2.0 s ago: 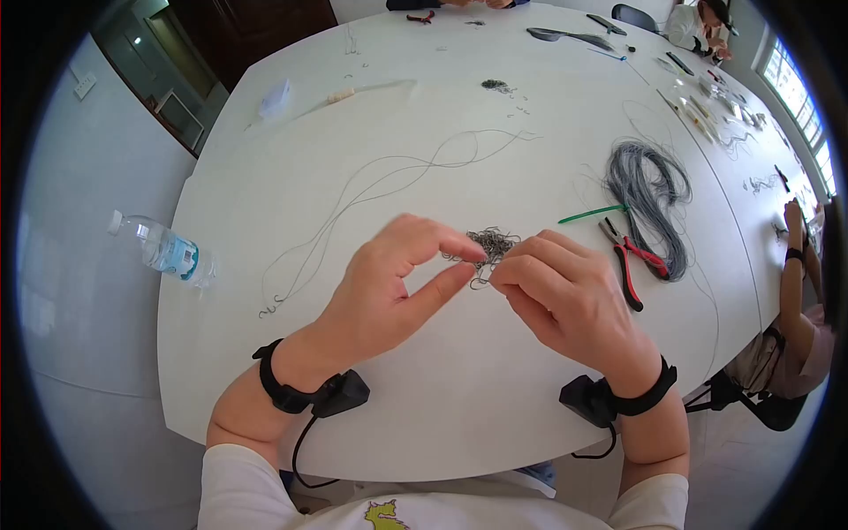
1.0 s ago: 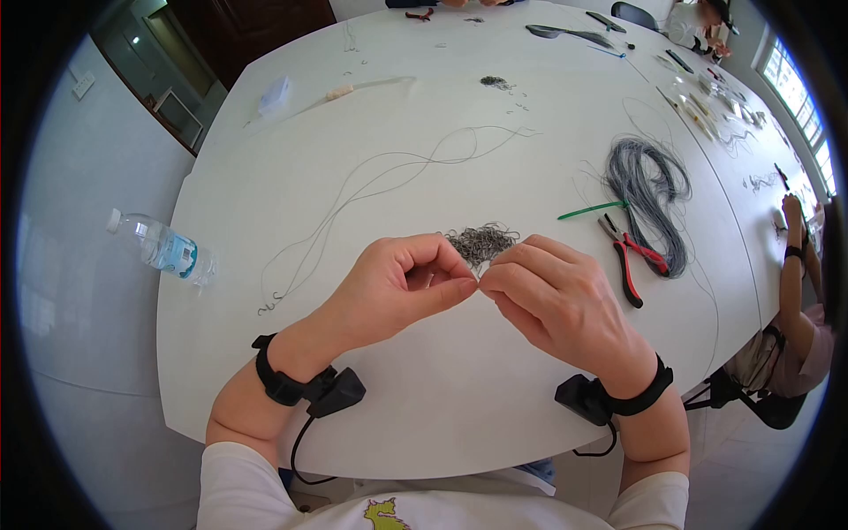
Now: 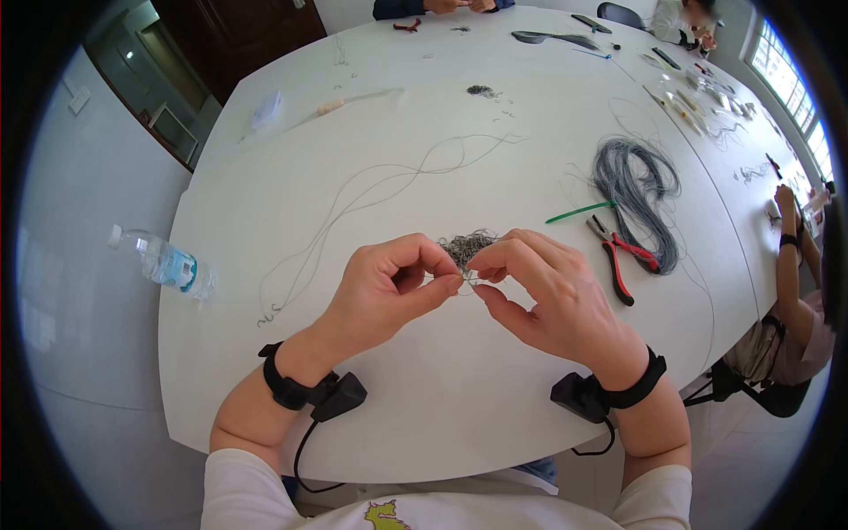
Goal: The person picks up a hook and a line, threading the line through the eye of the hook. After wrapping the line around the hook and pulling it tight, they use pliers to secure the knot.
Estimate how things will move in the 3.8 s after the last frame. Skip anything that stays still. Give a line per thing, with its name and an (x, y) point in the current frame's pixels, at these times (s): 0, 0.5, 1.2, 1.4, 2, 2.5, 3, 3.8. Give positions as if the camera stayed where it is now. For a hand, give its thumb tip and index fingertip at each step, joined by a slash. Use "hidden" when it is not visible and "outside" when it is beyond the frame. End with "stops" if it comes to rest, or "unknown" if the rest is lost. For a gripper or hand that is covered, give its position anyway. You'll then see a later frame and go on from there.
small metal fishing hook: (466, 280) (449, 264) (462, 283) (471, 299) (446, 265) (459, 287) (442, 261) (452, 273)
thin gray fishing line strand: (476, 278) (471, 271) (473, 282) (478, 293) (445, 276) (462, 287) (449, 284) (452, 280)
left hand: (452, 285)/(447, 283) (442, 263)/(435, 262) (445, 288)/(442, 281) (447, 301)/(451, 297) (433, 269)/(427, 270) (443, 284)/(444, 285) (424, 263)/(421, 262) (439, 275)/(427, 275)
right hand: (487, 289)/(488, 270) (488, 274)/(503, 243) (488, 278)/(501, 269) (493, 275)/(507, 266) (456, 291)/(463, 290) (483, 290)/(487, 290) (473, 303)/(481, 300) (466, 291)/(473, 288)

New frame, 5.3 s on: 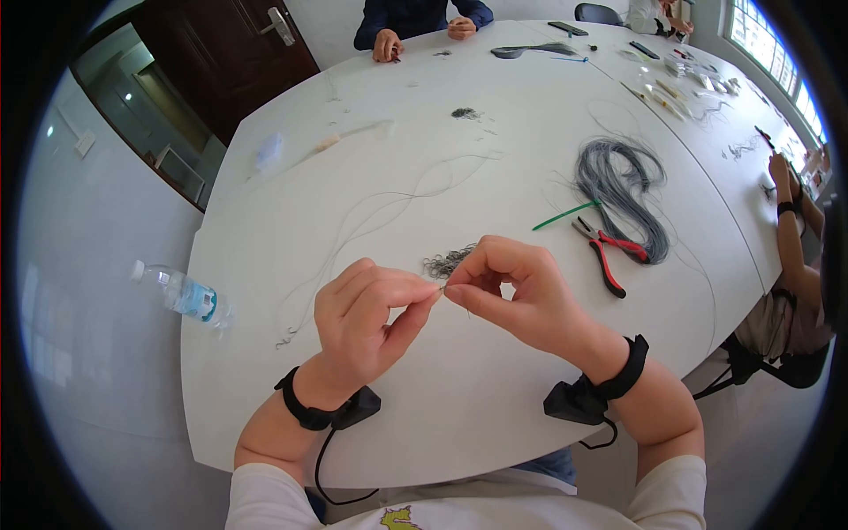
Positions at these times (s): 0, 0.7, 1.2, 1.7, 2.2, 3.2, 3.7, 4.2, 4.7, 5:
small metal fishing hook: (441, 289) (460, 299) (455, 289) (442, 280) (462, 302) (446, 275) (422, 316) (414, 335) stops
thin gray fishing line strand: (449, 291) (461, 285) (459, 278) (443, 298) (459, 287) (447, 278) (418, 296) (410, 303) stops
left hand: (427, 291)/(426, 291) (444, 299)/(445, 298) (441, 300)/(444, 293) (426, 282)/(431, 279) (443, 305)/(447, 301) (433, 281)/(426, 283) (408, 328)/(408, 316) (407, 344)/(403, 330) (404, 352)/(402, 342) (403, 345)/(402, 335)
right hand: (454, 293)/(458, 291) (477, 276)/(481, 273) (470, 271)/(475, 269) (460, 311)/(462, 313) (470, 276)/(473, 269) (452, 277)/(454, 288) (436, 306)/(438, 321) (423, 326)/(429, 340) (427, 336)/(437, 342) (427, 333)/(436, 337)

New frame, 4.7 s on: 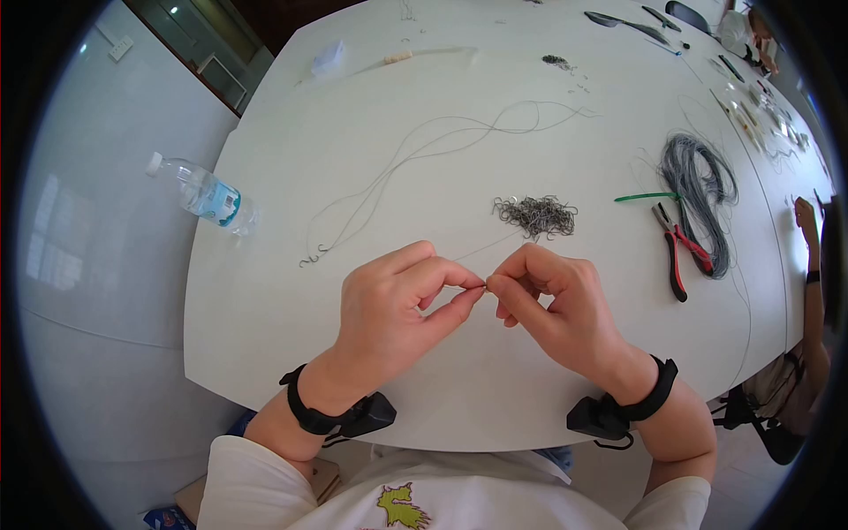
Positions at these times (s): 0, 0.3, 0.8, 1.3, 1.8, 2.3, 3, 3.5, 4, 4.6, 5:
small metal fishing hook: (485, 285) (482, 280) (482, 276) (462, 257) (488, 291) (488, 296) (487, 297) (477, 286) (487, 301) (479, 285) (481, 297)
thin gray fishing line strand: (485, 248) (488, 243) (491, 246) (480, 252) (490, 281) (482, 254) (487, 263) (477, 259) (474, 277) (478, 282) (475, 274)
left hand: (460, 295)/(465, 283) (463, 287)/(468, 274) (465, 283)/(465, 281) (448, 265)/(443, 270) (464, 296)/(466, 297) (464, 298)/(469, 299) (457, 298)/(469, 296) (459, 292)/(461, 294) (466, 304)/(472, 301) (459, 290)/(462, 292) (460, 292)/(463, 294)
right hand: (497, 283)/(505, 291) (497, 278)/(505, 286) (493, 277)/(499, 284) (490, 301)/(494, 296) (507, 271)/(504, 270) (498, 279)/(504, 274) (502, 288)/(507, 293) (492, 289)/(496, 285) (502, 296)/(505, 299) (493, 293)/(497, 292) (499, 301)/(504, 302)

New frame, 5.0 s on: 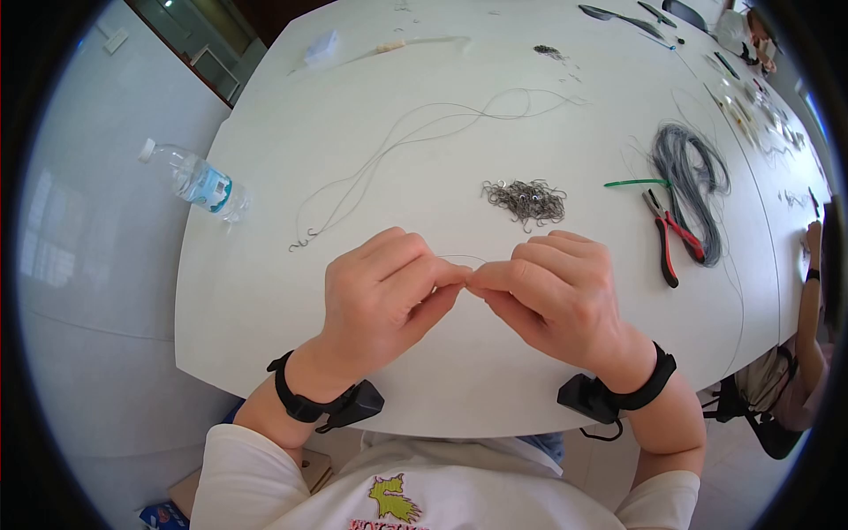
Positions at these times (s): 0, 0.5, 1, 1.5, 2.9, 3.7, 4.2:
small metal fishing hook: (469, 281) (483, 285) (415, 221) (305, 157) (475, 277) stops
thin gray fishing line strand: (462, 257) (454, 259) (441, 250) (390, 225) (463, 326) stops
left hand: (448, 276)/(450, 277) (458, 287)/(462, 289) (425, 239)/(417, 234) (300, 165)/(304, 185) (456, 285)/(454, 282) stops
right hand: (487, 284)/(492, 285) (483, 265)/(490, 265) (475, 289)/(478, 284) (490, 306)/(492, 305) (492, 270)/(492, 279) (486, 278)/(487, 288) (487, 279)/(490, 290)

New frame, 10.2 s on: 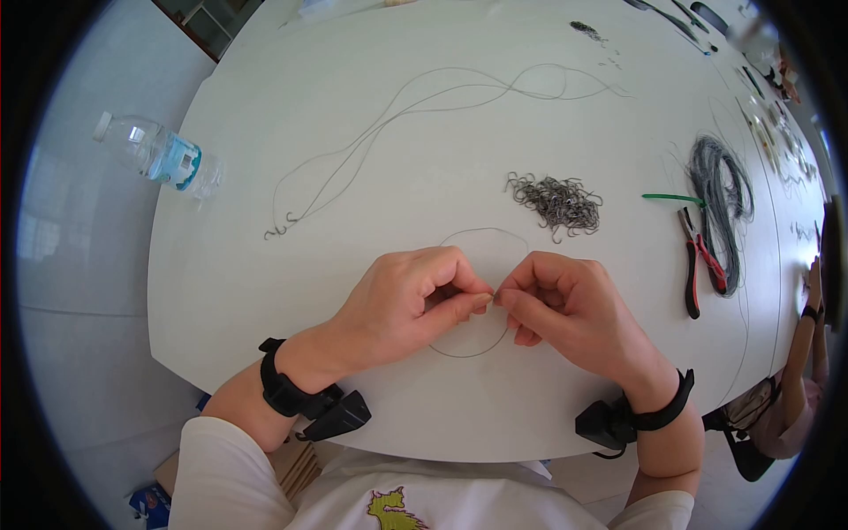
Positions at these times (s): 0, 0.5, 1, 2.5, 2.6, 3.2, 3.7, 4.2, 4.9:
small metal fishing hook: (493, 297) (495, 300) (498, 312) (497, 310) (497, 309) (489, 287) (459, 235) (482, 268) (452, 233)
thin gray fishing line strand: (468, 356) (481, 350) (488, 348) (488, 347) (488, 347) (522, 272) (657, 207) (656, 214) (659, 215)
left hand: (480, 304)/(468, 300) (475, 300)/(473, 299) (474, 305)/(478, 315) (475, 309)/(477, 311) (472, 308)/(476, 312) (469, 291)/(467, 288) (443, 239)/(444, 237) (465, 263)/(471, 268) (437, 232)/(437, 238)
right hand: (507, 296)/(507, 306) (513, 305)/(505, 308) (516, 319)/(506, 323) (518, 319)/(512, 313) (517, 317)/(511, 314) (549, 311)/(545, 313) (810, 210)/(804, 193) (551, 285)/(549, 235) (712, 232)/(714, 243)

